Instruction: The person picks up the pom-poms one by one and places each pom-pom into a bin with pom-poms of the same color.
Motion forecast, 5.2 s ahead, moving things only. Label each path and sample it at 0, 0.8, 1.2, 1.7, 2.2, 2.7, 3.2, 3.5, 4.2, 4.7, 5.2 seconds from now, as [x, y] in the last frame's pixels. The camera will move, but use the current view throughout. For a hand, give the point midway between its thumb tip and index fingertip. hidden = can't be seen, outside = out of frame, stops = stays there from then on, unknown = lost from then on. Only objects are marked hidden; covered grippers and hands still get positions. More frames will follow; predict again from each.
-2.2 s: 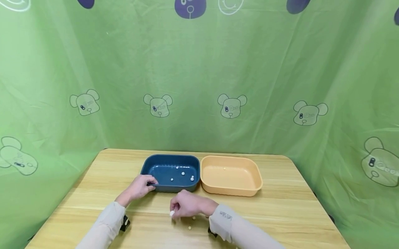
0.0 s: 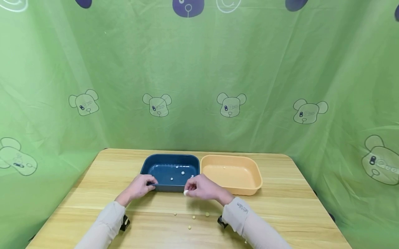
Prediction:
large white pom-pom: [186, 192] [187, 184] [186, 179] [187, 174] [186, 171] [185, 169] [184, 169] [184, 169] [179, 179] stops
right hand: [195, 193] [196, 184] [195, 179] [196, 174] [195, 172] [195, 169] [195, 169] [193, 169] [194, 169] [202, 171] [211, 183]

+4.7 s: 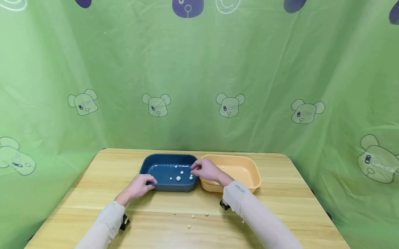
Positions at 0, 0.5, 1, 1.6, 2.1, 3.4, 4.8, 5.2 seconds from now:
small yellow pom-pom: [174, 214] [174, 214] [174, 214] [174, 214] [174, 214] [175, 212] [178, 205] [183, 194]
right hand: [201, 171] [210, 182] [218, 196] [223, 202] [242, 190] [254, 186] stops

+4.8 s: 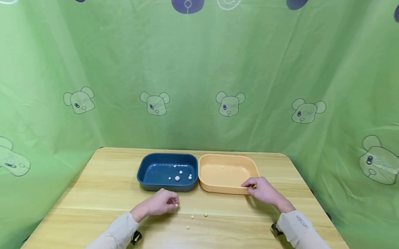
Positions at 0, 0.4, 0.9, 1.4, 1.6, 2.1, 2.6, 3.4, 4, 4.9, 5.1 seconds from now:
small yellow pom-pom: [177, 205] [182, 195] [187, 182] [193, 175] [198, 173] [203, 169] [208, 168] [211, 181] stops
left hand: [188, 205] [193, 195] [199, 182] [205, 175] [208, 173] [214, 169] [218, 168] [217, 166] [206, 188] [199, 228] [199, 228]

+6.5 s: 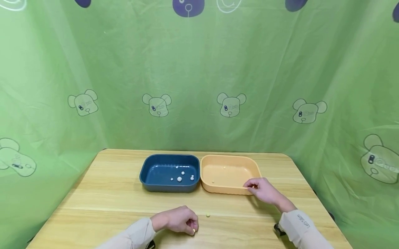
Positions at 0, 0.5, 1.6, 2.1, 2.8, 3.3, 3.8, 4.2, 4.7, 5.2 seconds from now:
small yellow pom-pom: [194, 230] [200, 222] [211, 194] [209, 183] [209, 172] [208, 171] [208, 169] stops
left hand: [204, 230] [210, 223] [221, 194] [219, 184] [220, 172] [219, 170] stops

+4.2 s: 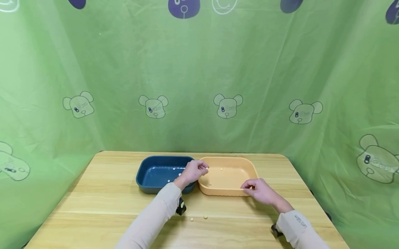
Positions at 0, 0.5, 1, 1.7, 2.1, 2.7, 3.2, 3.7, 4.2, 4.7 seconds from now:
small yellow pom-pom: [206, 169] [207, 168] [207, 169] [210, 177] stops
left hand: [217, 168] [218, 168] [217, 169] [217, 167] [213, 171] [203, 200] [201, 218] [199, 221] stops

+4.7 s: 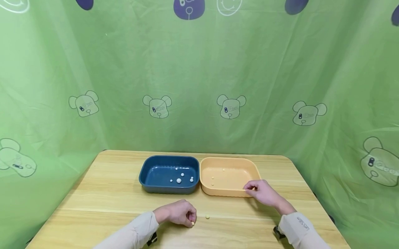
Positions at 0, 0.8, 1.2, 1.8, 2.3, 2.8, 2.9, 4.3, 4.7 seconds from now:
small yellow pom-pom: [193, 223] [196, 214] [196, 212] [201, 204] [207, 196] [212, 186] [212, 186] [220, 177] hidden
left hand: [202, 222] [204, 213] [205, 211] [210, 203] [216, 195] [221, 186] [222, 185] [230, 177] [232, 175]

